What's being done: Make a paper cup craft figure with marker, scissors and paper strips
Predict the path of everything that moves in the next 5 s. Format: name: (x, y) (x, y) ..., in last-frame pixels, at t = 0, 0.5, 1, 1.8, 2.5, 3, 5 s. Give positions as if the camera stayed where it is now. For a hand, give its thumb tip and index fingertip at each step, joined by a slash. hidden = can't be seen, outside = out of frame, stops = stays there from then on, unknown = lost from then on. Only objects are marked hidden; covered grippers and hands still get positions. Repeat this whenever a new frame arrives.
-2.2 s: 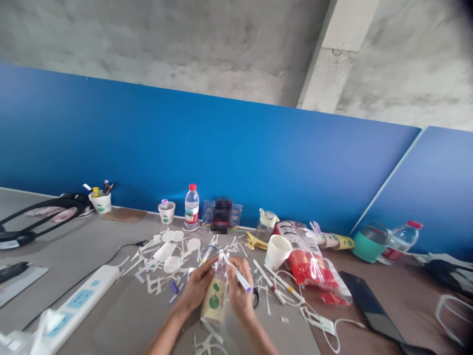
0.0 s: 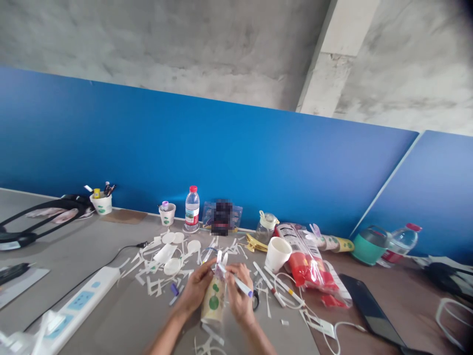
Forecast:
white marker with purple end: (239, 283) (243, 282) (242, 279) (241, 280) (246, 280) stops
right hand: (229, 271)/(225, 271) (232, 269)/(226, 273) (233, 267)/(228, 270) (231, 269)/(225, 272) (236, 267)/(231, 271) (237, 268)/(232, 273) (240, 265)/(235, 266)

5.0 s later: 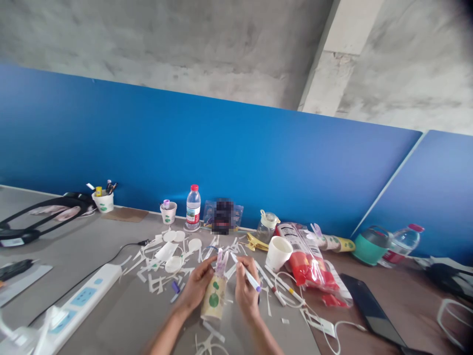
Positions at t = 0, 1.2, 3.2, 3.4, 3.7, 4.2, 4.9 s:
paper cup bunny figure: (214, 295) (214, 295) (214, 287) (212, 287) (216, 285) (221, 284) (206, 266)
white marker with purple end: (249, 277) (249, 278) (235, 272) (235, 273) (239, 270) (242, 268) (228, 274)
left hand: (216, 268)/(220, 256) (214, 268)/(217, 257) (208, 262)/(210, 255) (209, 263)/(210, 255) (206, 261)/(211, 255) (213, 266)/(215, 267) (196, 255)/(195, 259)
right hand: (241, 264)/(236, 264) (239, 264)/(232, 271) (227, 269)/(228, 256) (226, 267)/(225, 261) (228, 265)/(224, 260) (233, 267)/(229, 259) (230, 281)/(227, 254)

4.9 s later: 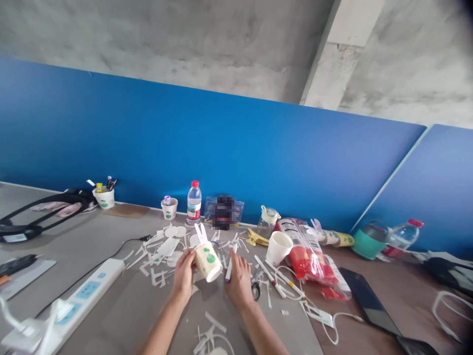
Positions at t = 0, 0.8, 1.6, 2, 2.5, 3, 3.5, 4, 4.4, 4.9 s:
paper cup bunny figure: (208, 260) (209, 280) (218, 260) (215, 258) (217, 253) (208, 248) (195, 242) (194, 242) (193, 242) (204, 245)
white marker with purple end: (229, 268) (235, 270) (233, 270) (232, 271) (234, 269) (234, 266) (225, 269) (224, 272) (232, 266) (254, 257)
left hand: (198, 250)/(196, 254) (197, 249)/(205, 262) (203, 252)/(202, 244) (216, 261)/(213, 247) (214, 258)/(213, 251) (208, 255)/(204, 251) (196, 248)/(191, 250) unknown
right hand: (231, 275)/(228, 248) (229, 264)/(226, 254) (224, 265)/(231, 249) (223, 269)/(230, 251) (225, 266)/(233, 248) (229, 266)/(235, 246) (230, 281)/(223, 255) (230, 278)/(222, 256) (233, 267)/(230, 253) (250, 256)/(256, 244)

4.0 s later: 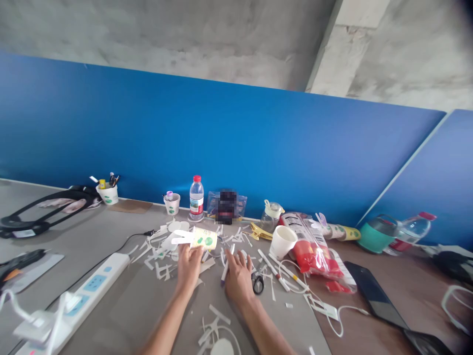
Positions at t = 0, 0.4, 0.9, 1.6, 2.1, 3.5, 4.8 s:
paper cup bunny figure: (197, 237) (196, 237) (207, 240) (215, 244) (217, 246) (226, 228) (226, 228)
white marker with purple end: (227, 266) (235, 260) (258, 252) (236, 258) (237, 257) (244, 252) (249, 253)
right hand: (234, 272)/(225, 251) (236, 261)/(233, 248) (253, 250)/(259, 238) (243, 265)/(237, 245) (242, 264)/(237, 243) (246, 258)/(245, 237) (251, 261)/(252, 242)

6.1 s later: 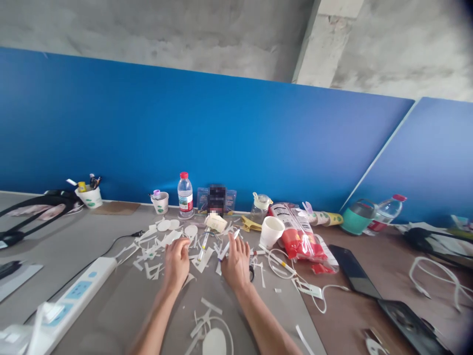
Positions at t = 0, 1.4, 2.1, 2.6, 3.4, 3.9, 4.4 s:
white marker with purple end: (227, 248) (214, 262) (235, 244) (236, 245) (221, 253) stops
purple marker cap: hidden hidden (210, 250) (203, 249) (200, 246) (202, 247) (204, 248)
left hand: (185, 246)/(192, 244) (168, 275)/(175, 274) (214, 253)/(215, 250) (205, 246)/(205, 243) (199, 245)/(199, 243) (201, 245)/(201, 244) (204, 247)/(203, 246)
right hand: (230, 257)/(228, 234) (211, 260)/(208, 244) (234, 238)/(229, 245) (232, 239)/(229, 247) (225, 247)/(216, 251) stops

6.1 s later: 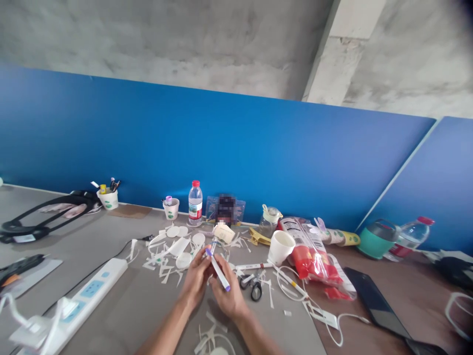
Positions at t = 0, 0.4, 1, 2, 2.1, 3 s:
paper cup bunny figure: (223, 233) (223, 233) (223, 233) (223, 229) (225, 233) (217, 263)
white marker with purple end: (220, 272) (210, 266) (198, 258) (193, 254) (194, 258) hidden
purple marker cap: (209, 252) (204, 254) (198, 255) hidden hidden hidden
right hand: (214, 280)/(212, 258) (232, 268)/(228, 254) (236, 262)/(234, 252) (228, 238)/(230, 225) (228, 240)/(231, 228) (222, 268)/(222, 253)

